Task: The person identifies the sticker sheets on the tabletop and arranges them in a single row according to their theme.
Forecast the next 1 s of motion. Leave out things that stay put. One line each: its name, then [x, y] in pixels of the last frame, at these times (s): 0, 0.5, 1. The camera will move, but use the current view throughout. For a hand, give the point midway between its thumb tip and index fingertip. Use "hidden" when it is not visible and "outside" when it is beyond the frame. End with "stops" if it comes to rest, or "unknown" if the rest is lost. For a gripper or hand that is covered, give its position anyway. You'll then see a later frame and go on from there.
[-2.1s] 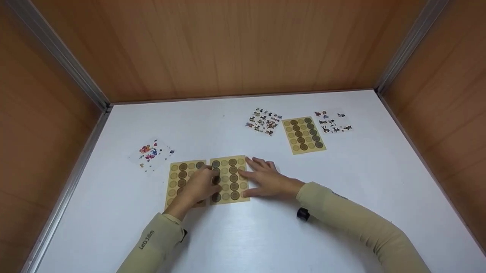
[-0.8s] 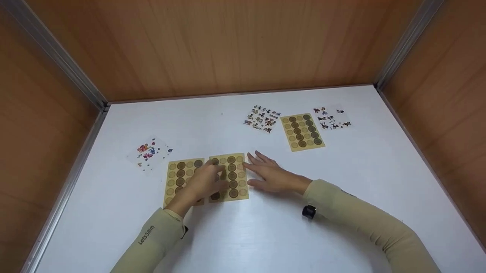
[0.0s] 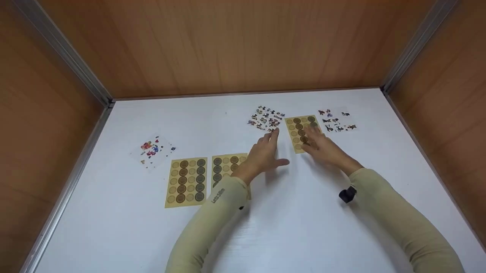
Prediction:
left hand: [280, 146] [298, 145] [298, 142]
right hand: [299, 137] [317, 137] [315, 145]

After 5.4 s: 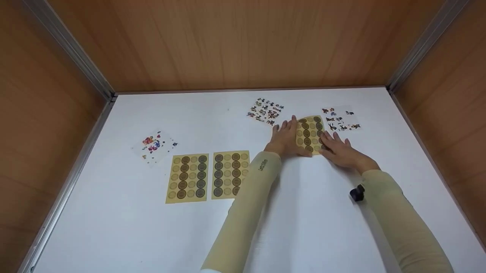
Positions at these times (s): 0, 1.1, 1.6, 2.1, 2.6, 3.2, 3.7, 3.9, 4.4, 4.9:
tan sheet of round brown stickers: [310, 136] [310, 135] [310, 136] [310, 136] [313, 134] [316, 133] [319, 131] [319, 129] [314, 135] [304, 140]
left hand: [299, 135] [299, 137] [300, 138] [300, 139] [302, 138] [303, 131] [302, 127] [302, 125] [291, 128] [284, 130]

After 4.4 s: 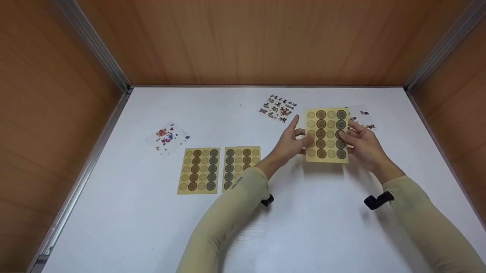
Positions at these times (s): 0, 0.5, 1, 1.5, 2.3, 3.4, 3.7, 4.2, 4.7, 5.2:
tan sheet of round brown stickers: [327, 134] [317, 138] [311, 141] [299, 148] [287, 161] [286, 165] stops
left hand: [303, 126] [296, 128] [290, 131] [279, 140] [266, 150] [265, 154] [265, 155] [266, 160] [267, 169] [276, 171]
right hand: [336, 127] [327, 130] [323, 135] [312, 140] [301, 148] [295, 157] [294, 159] [294, 162] stops

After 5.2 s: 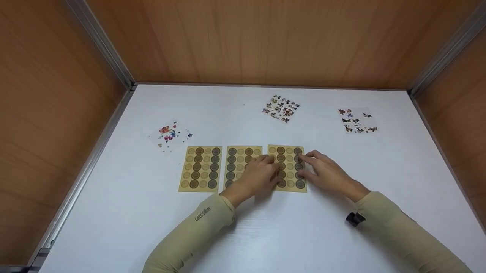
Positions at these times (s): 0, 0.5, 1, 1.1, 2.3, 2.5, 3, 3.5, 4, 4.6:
clear sheet of pink and blue stickers: [169, 135] [169, 135] [169, 135] [169, 135] [169, 135] [169, 135] [169, 135] [169, 134] [175, 130] [193, 127]
left hand: [278, 171] [275, 172] [275, 173] [275, 173] [252, 160] [227, 148] [172, 133] [161, 138] [165, 135] [183, 130]

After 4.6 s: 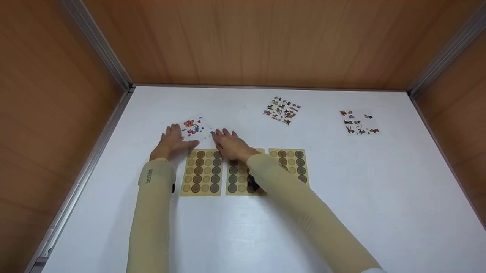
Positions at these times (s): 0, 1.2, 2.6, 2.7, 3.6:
clear sheet of pink and blue stickers: [194, 130] [200, 126] [200, 125] stops
left hand: [183, 133] [191, 130] [187, 123] [187, 124] [195, 125]

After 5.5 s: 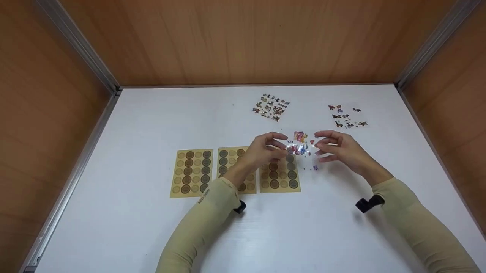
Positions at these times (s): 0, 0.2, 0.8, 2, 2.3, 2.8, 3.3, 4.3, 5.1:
clear sheet of pink and blue stickers: [302, 149] [306, 153] [308, 156] [325, 155] [325, 156] [325, 159] [322, 159] stops
left hand: [284, 146] [288, 151] [291, 155] [305, 154] [304, 155] [307, 155] [306, 156] [308, 157] [301, 165]
right hand: [312, 141] [315, 146] [317, 151] [337, 142] [335, 144] [331, 148] [326, 151] [331, 152] [327, 164]

